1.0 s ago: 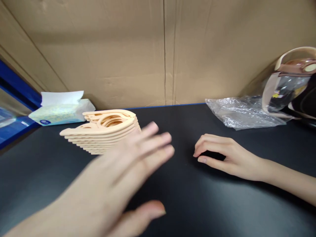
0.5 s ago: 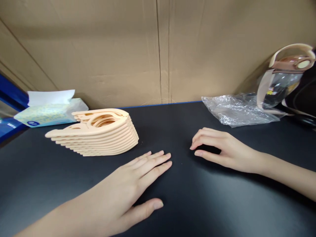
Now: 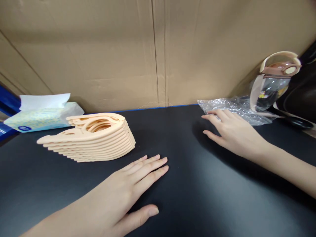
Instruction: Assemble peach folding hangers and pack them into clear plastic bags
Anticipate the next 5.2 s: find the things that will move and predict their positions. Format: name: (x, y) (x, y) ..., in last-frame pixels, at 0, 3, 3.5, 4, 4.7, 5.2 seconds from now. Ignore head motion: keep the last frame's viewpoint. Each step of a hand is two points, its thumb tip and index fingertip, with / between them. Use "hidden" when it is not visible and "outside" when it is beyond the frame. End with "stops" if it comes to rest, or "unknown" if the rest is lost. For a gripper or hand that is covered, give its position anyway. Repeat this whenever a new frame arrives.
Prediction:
clear plastic bag: (232, 107) (200, 174) (201, 174) (197, 169) (186, 160) (186, 169)
left hand: (152, 202)/(170, 169) (140, 160)/(136, 165) (140, 165)/(135, 171) (136, 161)/(142, 157) (150, 190)/(161, 167) (149, 199)/(166, 189)

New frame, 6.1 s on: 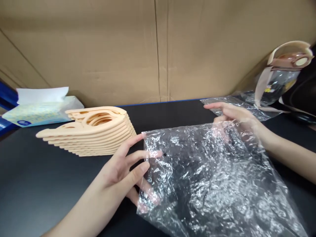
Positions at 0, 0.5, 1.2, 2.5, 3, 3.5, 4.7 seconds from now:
clear plastic bag: (215, 181) (215, 197) (204, 184) (196, 180) (194, 172) (196, 173) (188, 178)
left hand: (143, 158)/(146, 133) (150, 172)/(166, 155) (161, 208)/(160, 160) (162, 222)/(167, 154) outside/(165, 152) (164, 233)/(162, 153) unknown
right hand: (216, 108)/(202, 108) (213, 115)/(211, 118) (209, 128)/(208, 132) (208, 208)/(178, 159) (207, 210)/(179, 148) (207, 192)/(180, 150) (215, 144)/(212, 152)

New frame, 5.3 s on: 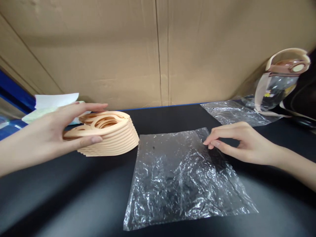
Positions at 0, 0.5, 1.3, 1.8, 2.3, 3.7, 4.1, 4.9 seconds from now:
peach folding hanger: (100, 124) (129, 153) (175, 177) (178, 168) (191, 183) (195, 146) (190, 147) (177, 145)
left hand: (106, 132)/(104, 106) (132, 176)/(119, 123) (162, 197)/(162, 156) (155, 180)/(158, 147) (174, 210)/(169, 157) (160, 191)/(169, 158) (160, 193)/(169, 158) (161, 200)/(174, 167)
right hand: (211, 142)/(207, 149) (203, 154)/(197, 155) (200, 176)/(205, 180) (198, 170)/(193, 158) (197, 198)/(183, 155) (197, 160)/(195, 138) (200, 155)/(196, 132) (194, 149)/(195, 135)

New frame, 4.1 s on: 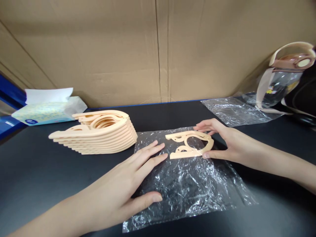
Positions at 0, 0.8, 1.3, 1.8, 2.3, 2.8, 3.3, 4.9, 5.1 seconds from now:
peach folding hanger: (190, 145) (177, 143) (169, 144) (166, 146) (164, 143) (169, 142) stops
left hand: (159, 193)/(169, 157) (160, 200)/(174, 165) (159, 199)/(174, 166) (156, 180)/(164, 173) (157, 179)/(165, 166) (158, 194)/(173, 170) (158, 192)/(172, 170) stops
right hand: (200, 153)/(197, 130) (194, 147)/(196, 133) (190, 147)/(193, 138) (191, 149)/(191, 140) (191, 150)/(189, 141) (197, 144)/(194, 136) (195, 146)/(190, 138) (194, 154)/(185, 145) (195, 154)/(184, 146)

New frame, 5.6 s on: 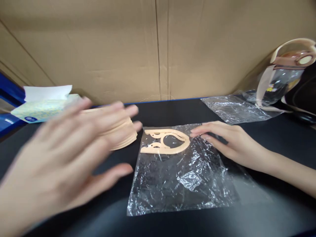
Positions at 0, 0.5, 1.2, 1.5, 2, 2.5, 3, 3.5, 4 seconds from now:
peach folding hanger: (94, 121) (95, 121) (94, 121) (116, 138) (170, 179) (178, 172) (181, 171) (181, 171) (180, 177)
left hand: (127, 157)/(141, 122) (100, 135)/(100, 104) (102, 132)/(101, 104) unknown
right hand: (203, 135)/(191, 135) (202, 141)/(191, 135) (202, 146)/(185, 138) (216, 126)/(204, 128) (200, 174)/(183, 152) (203, 160)/(189, 138) (201, 151)/(189, 138) (204, 152)/(189, 137) (204, 174)/(186, 147)

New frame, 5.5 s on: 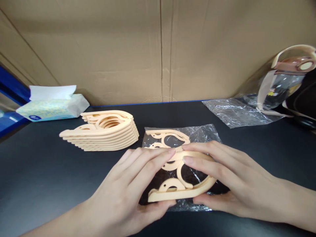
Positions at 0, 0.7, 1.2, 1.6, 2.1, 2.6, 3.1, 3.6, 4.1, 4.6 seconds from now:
peach folding hanger: (183, 175) (183, 173) (184, 174) (184, 175) (184, 175) (184, 169) (184, 171) (184, 172) (184, 173) (228, 133)
left hand: (167, 188)/(173, 152) (166, 190)/(174, 180) (166, 189)/(173, 168) (168, 190)/(172, 165) (167, 189)/(174, 162) (158, 181)/(173, 182) (163, 184)/(169, 171) (163, 184)/(165, 172) (165, 187)/(168, 171) (146, 193)/(163, 148)
right hand: (194, 189)/(180, 163) (201, 167)/(185, 139) (201, 173)/(185, 142) (201, 172)/(183, 142) (195, 200)/(180, 157) (201, 158)/(188, 135) (199, 158)/(185, 136) (192, 190)/(180, 151) (192, 185)/(178, 155) (231, 143)/(217, 109)

